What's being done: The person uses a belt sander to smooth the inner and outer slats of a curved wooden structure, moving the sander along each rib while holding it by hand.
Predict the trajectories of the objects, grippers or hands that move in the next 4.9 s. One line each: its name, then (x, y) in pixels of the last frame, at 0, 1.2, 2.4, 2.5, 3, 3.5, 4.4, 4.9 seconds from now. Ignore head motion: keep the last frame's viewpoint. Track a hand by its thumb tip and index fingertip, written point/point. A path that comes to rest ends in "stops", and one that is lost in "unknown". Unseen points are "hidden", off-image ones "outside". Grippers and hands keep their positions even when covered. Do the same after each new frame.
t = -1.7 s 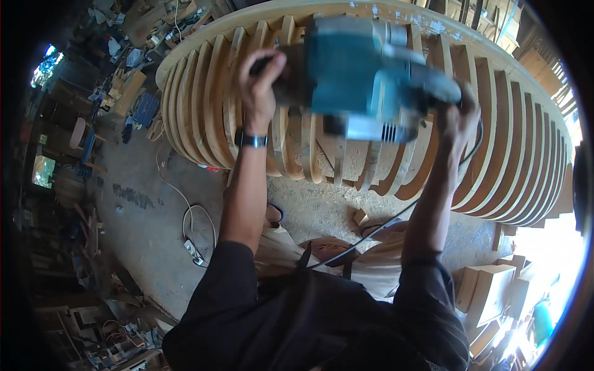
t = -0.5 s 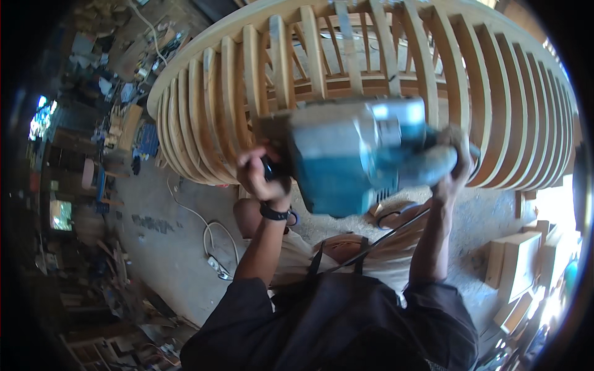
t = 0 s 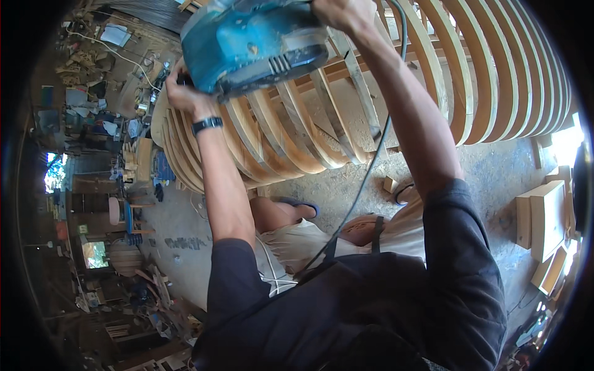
teal and grey belt sander: (255, 45) (325, 174) (275, 97) (298, 131) (330, 166) (329, 177) (358, 205) (361, 206)
left hand: (175, 71)/(185, 65) (253, 205)/(256, 192) (195, 122)/(196, 117) (222, 147)/(219, 143) (265, 181)/(257, 181) (262, 189)/(269, 189) (320, 206)/(326, 207) (322, 204)/(327, 204)
right hand: outside (393, 164)/(405, 158) (368, 63)/(365, 47) (387, 98)/(392, 83) (404, 153)/(422, 127) (409, 178)/(416, 157) (403, 188)/(403, 184) (405, 188)/(401, 182)

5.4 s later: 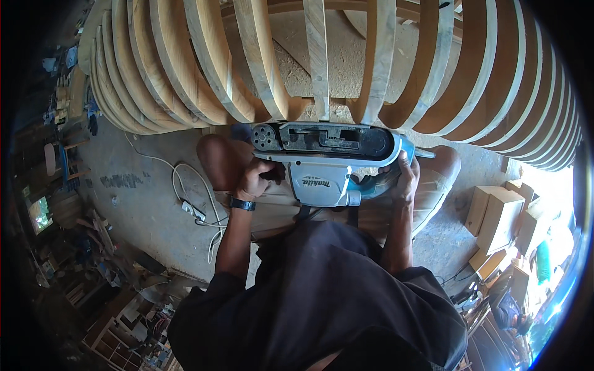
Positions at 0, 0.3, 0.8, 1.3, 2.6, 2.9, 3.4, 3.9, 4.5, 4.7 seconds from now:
teal and grey belt sander: (329, 161) (332, 156) (335, 161) (331, 166) (346, 168) (357, 173) (349, 166) (382, 162) (400, 132) (412, 95)
left hand: (267, 163)/(278, 160) (284, 160)/(288, 154) (290, 165)/(294, 160) (277, 170)/(285, 170) (290, 174)/(295, 168) (277, 176)/(284, 182) (300, 167)/(308, 163) (281, 159)/(301, 175) (255, 125)/(288, 131) (242, 49)/(285, 81)
right hand: (404, 151)/(392, 151) (401, 144)/(391, 140) (407, 146)/(399, 142) (411, 153)/(403, 151) (425, 148)/(415, 153) (461, 165)/(446, 164) (431, 154)/(419, 153) (483, 180)/(467, 162) (496, 183)/(500, 147) (519, 176)/(525, 128)

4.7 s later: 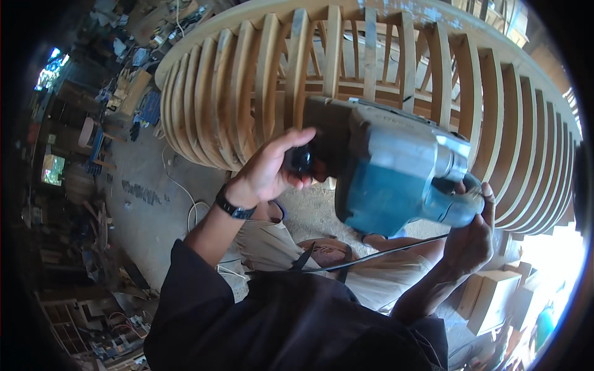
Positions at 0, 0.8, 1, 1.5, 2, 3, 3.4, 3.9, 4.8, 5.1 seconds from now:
teal and grey belt sander: (388, 165) (364, 50) (370, 87) (385, 126) (371, 145) (316, 136) (287, 105) (282, 99) (278, 46) (302, 37)
left hand: (298, 124)/(317, 150) (272, 11)/(281, 20) (282, 41)/(290, 57) (291, 69)/(294, 90) (274, 95)/(272, 120) (250, 128)/(240, 144) (231, 97)/(227, 114) (226, 98)/(220, 112) (216, 62)/(201, 70) (239, 51)/(223, 59)
right hand: (478, 220)/(485, 184) (441, 59)/(451, 48) (451, 112)/(463, 103) (458, 144)/(473, 138) (440, 167)/(458, 162) (398, 161)/(409, 153) (373, 120)/(387, 107) (370, 112)/(382, 95) (362, 46)/(374, 36) (383, 40)/(397, 27)

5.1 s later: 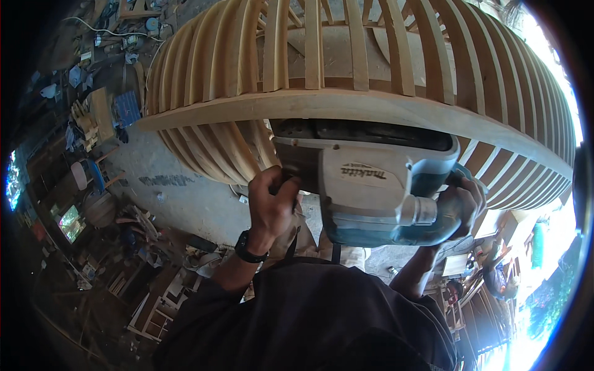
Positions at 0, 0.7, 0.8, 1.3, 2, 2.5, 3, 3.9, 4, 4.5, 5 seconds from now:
teal and grey belt sander: (369, 180) (342, 201) (344, 203) (343, 173) (343, 212) (314, 206) (312, 203) (317, 219) (317, 218) (314, 217) (319, 222)
left hand: (294, 176)/(285, 192) (278, 200)/(273, 213) (280, 204)/(274, 215) (260, 170)/(257, 188) (287, 217)/(289, 222) (254, 201)/(263, 208) (252, 202)/(262, 211) (282, 219)/(283, 223) (282, 219)/(283, 224) (274, 217)/(277, 222) (290, 217)/(290, 212)
right hand: (437, 187)/(454, 188) (406, 208)/(416, 209) (408, 210)/(415, 212) (416, 183)/(432, 181) (393, 236)/(420, 213) (381, 220)/(384, 208) (388, 213)/(383, 206) (374, 216)/(370, 218) (373, 216)/(369, 218) (380, 215)/(372, 217) (375, 210)/(368, 211)

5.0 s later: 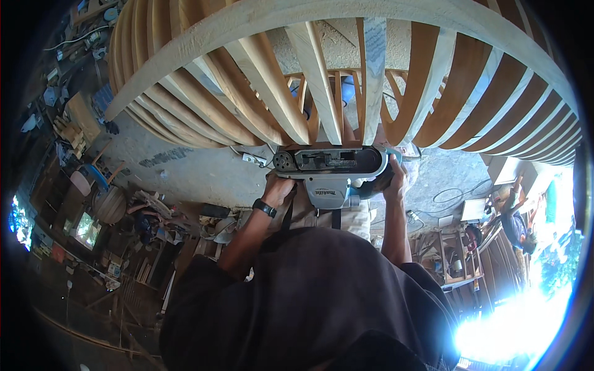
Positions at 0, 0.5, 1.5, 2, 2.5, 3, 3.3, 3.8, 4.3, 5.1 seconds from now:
teal and grey belt sander: (330, 174) (332, 175) (323, 179) (321, 177) (301, 172) (284, 138) (305, 171) (314, 180) (316, 178) (254, 125)
left hand: (297, 172)/(297, 165) (298, 171)/(298, 163) (284, 175)/(287, 169) (289, 173)/(290, 164) (246, 178)/(247, 182) (194, 150)/(214, 154) (251, 171)/(256, 184) (277, 176)/(282, 170) (283, 172)/(285, 166) (168, 143)/(182, 135)
right hand: (394, 156)/(386, 157) (394, 161)/(386, 162) (389, 175)/(381, 173) (383, 170)/(377, 167) (389, 176)/(382, 164) (418, 163)/(409, 126) (396, 178)/(398, 164) (377, 173)/(378, 167) (377, 172)/(379, 165) (383, 153)/(388, 102)

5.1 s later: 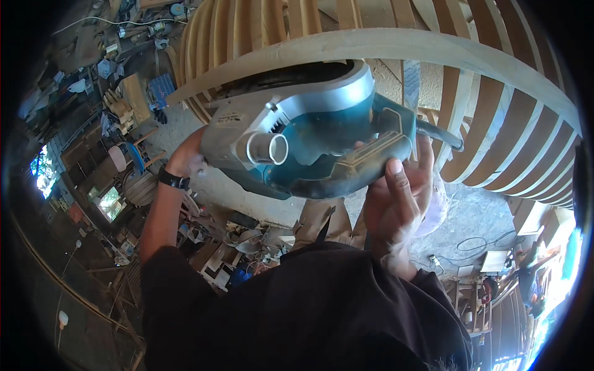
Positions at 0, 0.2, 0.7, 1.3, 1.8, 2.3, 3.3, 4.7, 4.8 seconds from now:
teal and grey belt sander: (302, 132) (309, 145) (324, 155) (335, 148) (346, 174) (341, 159) (380, 173) (371, 203) (372, 202)
left hand: (221, 135)/(235, 132) (228, 133)/(243, 138) (243, 155)/(258, 165) (245, 146)/(258, 161) (275, 172)/(276, 190) (255, 152)/(263, 171) (303, 160)/(306, 190) (341, 200)/(343, 189) (343, 200)/(344, 189)
right hand: (402, 164)/(413, 127) (406, 177)/(424, 144) (422, 181)/(435, 154) (431, 189)/(457, 161) (431, 206)/(445, 190) (425, 192)/(446, 177) (464, 211)/(479, 197) (425, 207)/(422, 207) (426, 205)/(424, 205)

